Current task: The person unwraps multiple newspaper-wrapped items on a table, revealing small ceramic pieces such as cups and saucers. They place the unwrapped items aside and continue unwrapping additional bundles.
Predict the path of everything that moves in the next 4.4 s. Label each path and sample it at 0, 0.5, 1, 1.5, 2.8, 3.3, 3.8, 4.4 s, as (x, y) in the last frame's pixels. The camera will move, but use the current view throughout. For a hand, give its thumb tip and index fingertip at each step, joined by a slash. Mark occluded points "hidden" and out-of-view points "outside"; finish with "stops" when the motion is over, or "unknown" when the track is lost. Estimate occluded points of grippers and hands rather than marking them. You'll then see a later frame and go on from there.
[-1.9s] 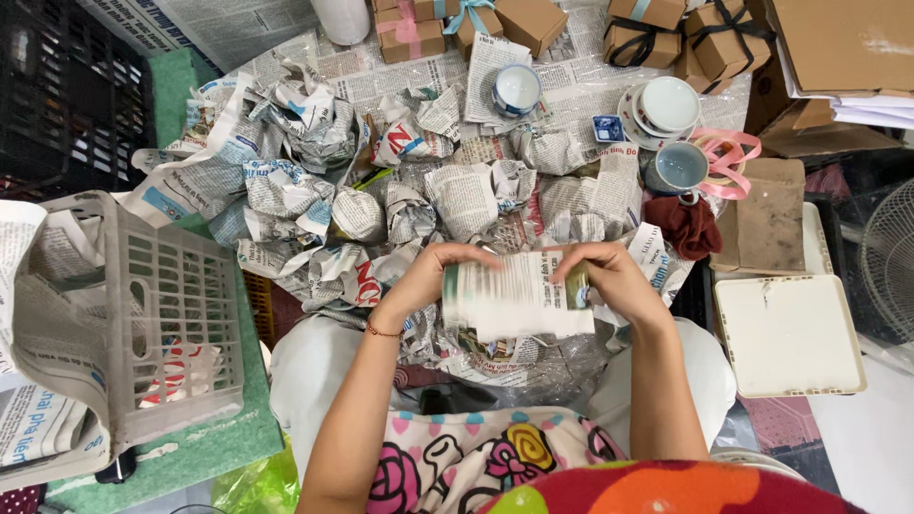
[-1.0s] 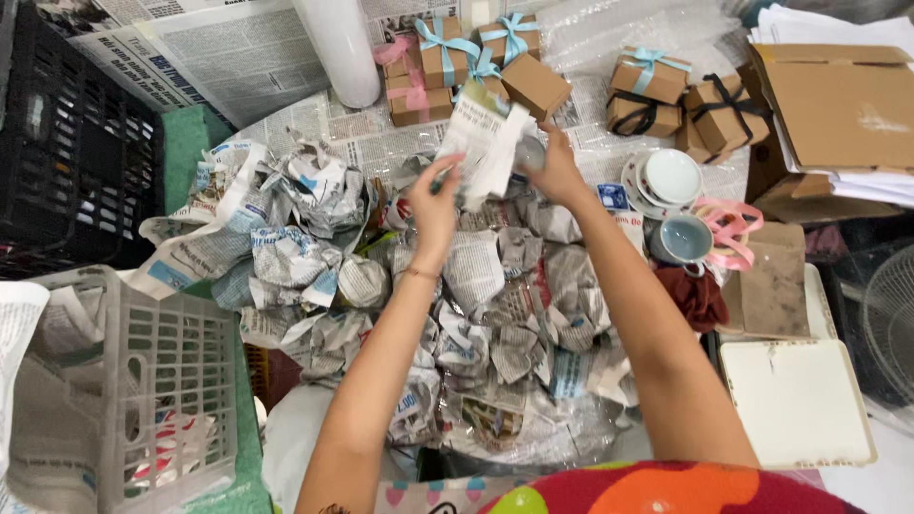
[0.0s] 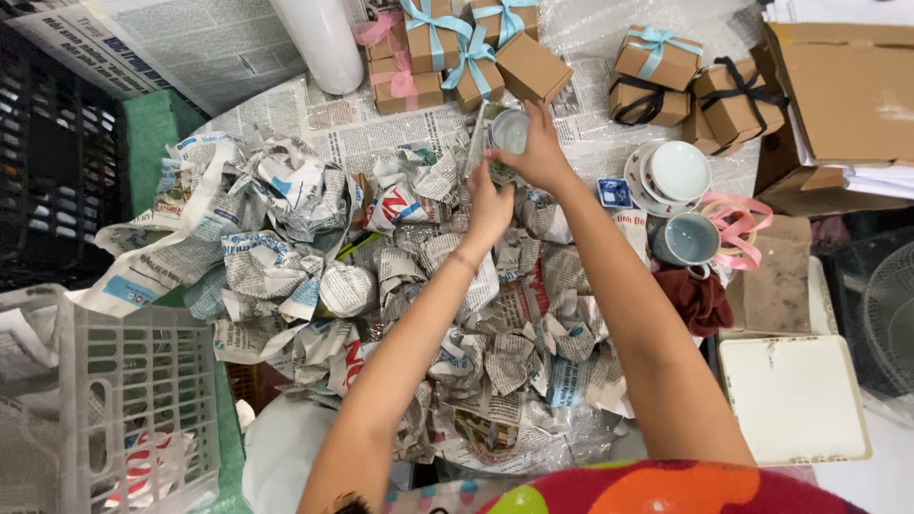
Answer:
folded newspaper piece with green patch: (488, 143) (506, 169) stops
newspaper wrapping sheet with blue lettering: (514, 358) (514, 358) (514, 358) (514, 358) (514, 358) (526, 363) (519, 358) (535, 376)
left hand: (508, 182)/(483, 151) (407, 287)/(367, 243) (424, 308)/(406, 270) (451, 334)/(472, 311) (487, 404)/(492, 332) (506, 391)/(516, 352) (521, 400)/(514, 391) (502, 400)/(502, 330)
right hand: (488, 154)/(531, 98) (455, 297)/(489, 231) (461, 289)/(494, 255) (463, 408)/(467, 381) (485, 458)/(501, 404) (552, 413)/(540, 381) (535, 408)/(533, 387) (541, 418)/(548, 407)

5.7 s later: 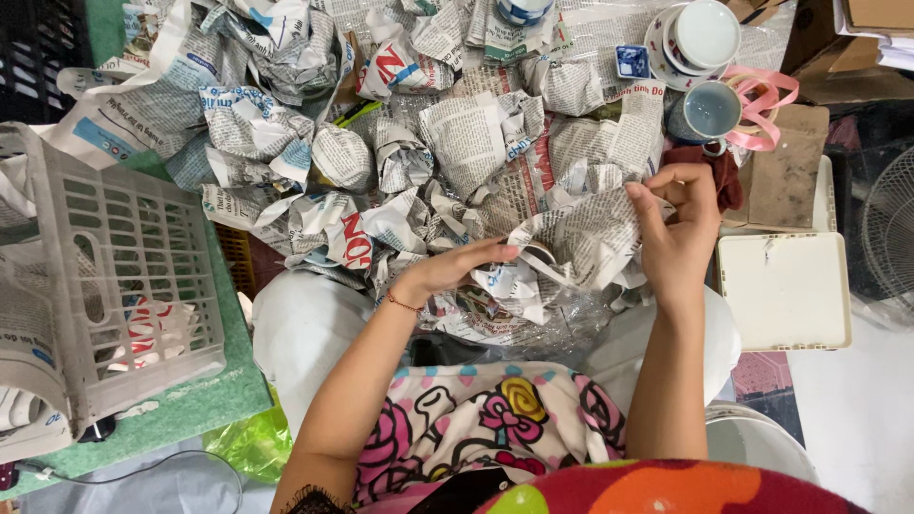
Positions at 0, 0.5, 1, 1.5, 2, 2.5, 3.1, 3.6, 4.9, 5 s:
newspaper wrapping sheet with blue lettering: (574, 243) (524, 231) (540, 207) (549, 202) (471, 104) (488, 122) (525, 164) (561, 210) (514, 256) (508, 237)
orange ceramic cup with white inside: (540, 258) (516, 244) (490, 229) (537, 227) (594, 49) (613, 0) outside stops
left hand: (503, 252)/(516, 249) (492, 228)/(492, 222) (457, 199)/(480, 221) (482, 222)/(497, 205) (444, 176)/(469, 176) (429, 180)/(441, 171) (451, 201)/(458, 181) (525, 264)/(488, 152) (466, 223)/(463, 218) (466, 237)/(459, 189)
right hand: (629, 185)/(648, 185) (512, 263)/(524, 237) (575, 271)/(577, 262) (538, 226)/(539, 209) (623, 45)/(636, 32) (633, 9)/(655, 3) (574, 198)/(570, 187) (581, 196)/(585, 196) (584, 216)/(587, 187) (571, 225)/(568, 191)

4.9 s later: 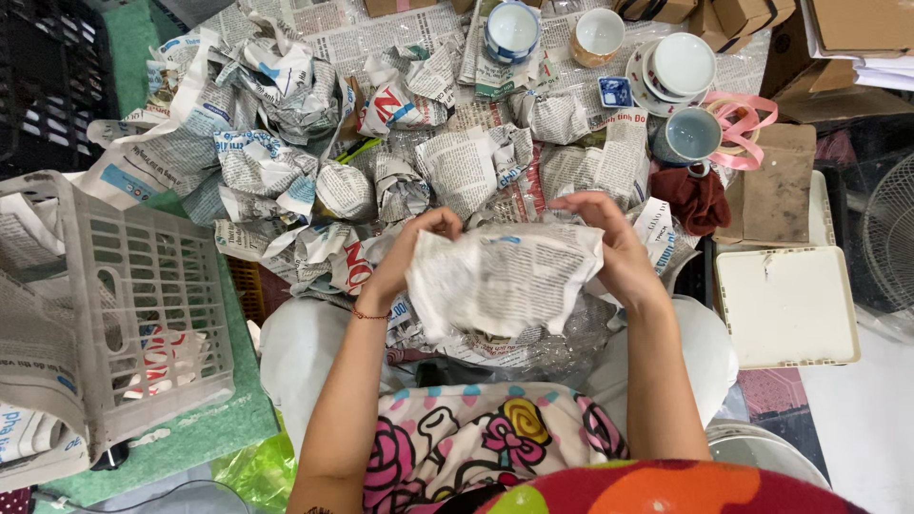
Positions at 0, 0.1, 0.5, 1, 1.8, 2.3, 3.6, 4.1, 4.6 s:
newspaper wrapping sheet with blue lettering: (507, 278) (500, 261) (516, 259) (528, 243) (527, 262) (530, 263) (572, 202) (495, 221) (507, 226)
left hand: (461, 248)/(458, 243) (462, 261)/(454, 216) (445, 237)/(440, 226) (457, 224)/(461, 205) (450, 241)/(470, 200) (473, 238)/(479, 207) (448, 221)/(457, 181) (456, 223)/(463, 212) (461, 217)/(451, 190)
right hand: (571, 238)/(572, 212) (559, 248)/(554, 216) (590, 234)/(589, 228) (607, 212)/(612, 232) (606, 243)/(597, 253) (570, 231)/(595, 201) (566, 272)/(579, 274) (505, 257)/(531, 227) (557, 221)/(552, 235)

